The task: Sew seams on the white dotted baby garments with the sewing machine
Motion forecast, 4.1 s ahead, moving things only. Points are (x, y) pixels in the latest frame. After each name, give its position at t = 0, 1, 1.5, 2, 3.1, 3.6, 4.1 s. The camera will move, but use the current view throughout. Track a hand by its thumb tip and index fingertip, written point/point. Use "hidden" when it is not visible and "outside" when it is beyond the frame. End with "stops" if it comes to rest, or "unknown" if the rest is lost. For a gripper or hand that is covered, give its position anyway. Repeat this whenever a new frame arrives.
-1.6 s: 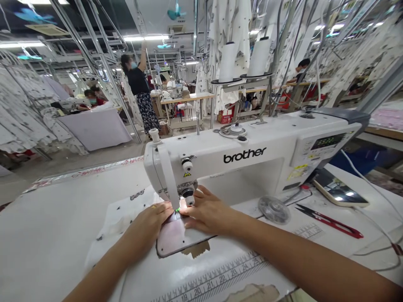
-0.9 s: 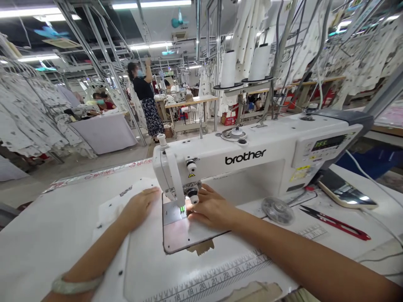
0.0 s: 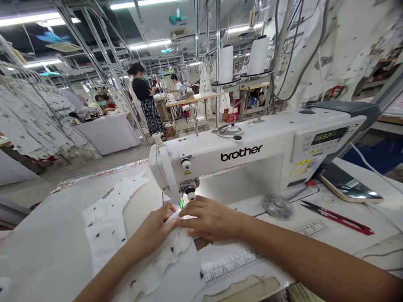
small white dotted ruffled garment piece: (142, 256) (134, 239) (135, 234) (136, 234) (132, 228) (135, 233) (156, 251)
left hand: (175, 217)/(175, 213) (171, 222)/(185, 211) (174, 227)/(187, 222) (171, 226)/(186, 221) (162, 215)/(180, 206) unknown
right hand: (188, 235)/(177, 226) (187, 223)/(187, 215) (189, 228)/(190, 224) (189, 229)/(188, 222) (188, 223)/(188, 217) (187, 223)/(185, 216) (185, 248)/(178, 233)

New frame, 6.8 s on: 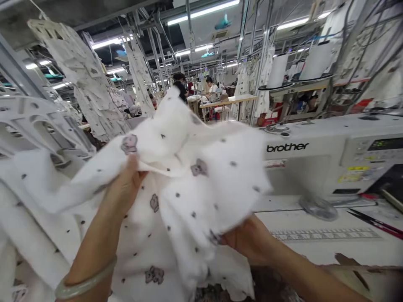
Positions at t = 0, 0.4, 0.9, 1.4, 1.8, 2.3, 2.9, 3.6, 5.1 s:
white dotted baby garment with bear print: (164, 197) (139, 216) (141, 210) (173, 211) (184, 207) (190, 205) (190, 201) (188, 203) (186, 201)
left hand: (134, 158)/(141, 151) (191, 184)/(195, 182) (188, 179)/(184, 181) (215, 185)/(211, 182) (218, 189)/(213, 186) (221, 185)/(213, 184) (219, 192)/(216, 197) (218, 193)/(216, 196) (215, 188)/(213, 188)
right hand: (227, 201)/(206, 216) (193, 229)/(193, 201) (187, 227)/(187, 217) (235, 233)/(218, 195) (240, 214)/(221, 198) (227, 203)/(224, 203) (232, 215)/(234, 217) (228, 209)/(231, 206) (230, 204)/(226, 193)

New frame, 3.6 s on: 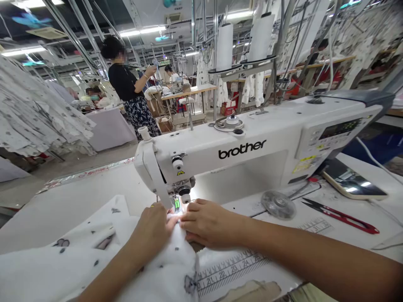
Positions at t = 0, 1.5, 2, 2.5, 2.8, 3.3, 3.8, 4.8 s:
white dotted baby garment with bear print: (110, 268) (109, 263) (100, 265) (103, 262) stops
left hand: (173, 215)/(171, 220) (170, 207)/(169, 207) (166, 243)/(169, 253) (170, 255)/(186, 242) (171, 228)/(183, 221) (166, 238)/(174, 224) (165, 215)/(166, 212) (162, 238)/(181, 226)
right hand: (184, 240)/(189, 232) (187, 231)/(182, 215) (199, 295)/(198, 274) (192, 273)/(196, 272) (188, 240)/(194, 240) (193, 258)/(198, 248) (181, 236)/(178, 229) (191, 239)/(188, 239)

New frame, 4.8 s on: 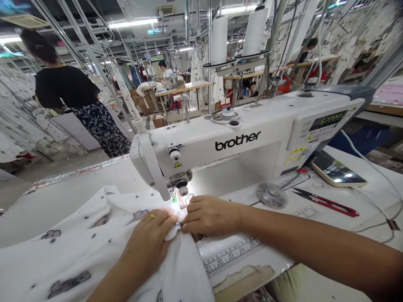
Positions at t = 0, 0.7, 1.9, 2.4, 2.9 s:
white dotted baby garment with bear print: (98, 256) (103, 256) (101, 253) (87, 269) (80, 290)
left hand: (160, 232)/(178, 219) (171, 203)/(166, 213) (163, 223)/(179, 207) (164, 223)/(178, 206) (162, 233)/(166, 217)
right hand: (188, 231)/(186, 231) (188, 228)/(183, 228) (185, 221)/(181, 209) (188, 218)/(189, 209) outside

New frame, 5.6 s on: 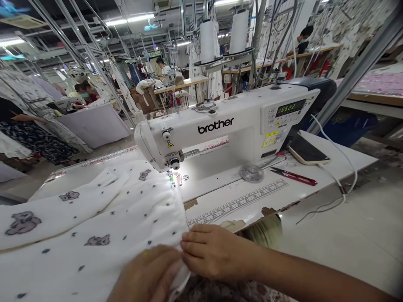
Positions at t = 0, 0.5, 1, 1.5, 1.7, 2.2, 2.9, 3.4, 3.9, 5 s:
white dotted baby garment with bear print: (104, 231) (110, 211) (118, 203) (116, 203) stops
left hand: (176, 263)/(183, 255) (165, 197)/(173, 202) (175, 191)/(177, 186) (168, 194)/(178, 188) (165, 193)/(176, 184) (165, 192)/(177, 183) (165, 196)/(178, 187) (166, 189)/(176, 184) (168, 193)/(163, 204) (171, 197)/(177, 194)
right hand: (188, 259)/(189, 258) (191, 255)/(195, 251) (192, 252)/(202, 243) (185, 239)/(189, 238) (182, 226)/(189, 228) (180, 210)/(180, 214) (178, 199)/(179, 203) (175, 193)/(176, 196) (179, 191)/(175, 188) (186, 197)/(182, 201)

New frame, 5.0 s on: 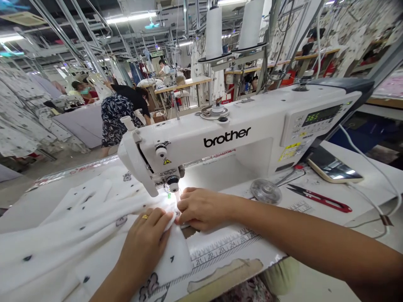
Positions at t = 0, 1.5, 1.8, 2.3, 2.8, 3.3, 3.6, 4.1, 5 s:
white dotted baby garment with bear print: (91, 235) (85, 233) (83, 234) (75, 235) (77, 231) (77, 227) (78, 227) (78, 225) (81, 223)
left hand: (167, 222)/(174, 217) (158, 210)/(171, 203) (156, 214)/(169, 207) (159, 211)/(172, 206) (162, 221)/(171, 222) (157, 216)/(167, 210) (166, 214)/(172, 217) (164, 213)/(168, 216) (161, 215)/(173, 207)
right hand: (186, 222)/(181, 227) (179, 209)/(175, 202) (180, 229)/(178, 230) (180, 233)/(177, 229) (182, 240)/(177, 236) (181, 236)/(177, 234) (182, 235)/(175, 234) (180, 230)/(180, 230) (177, 220)/(174, 212)

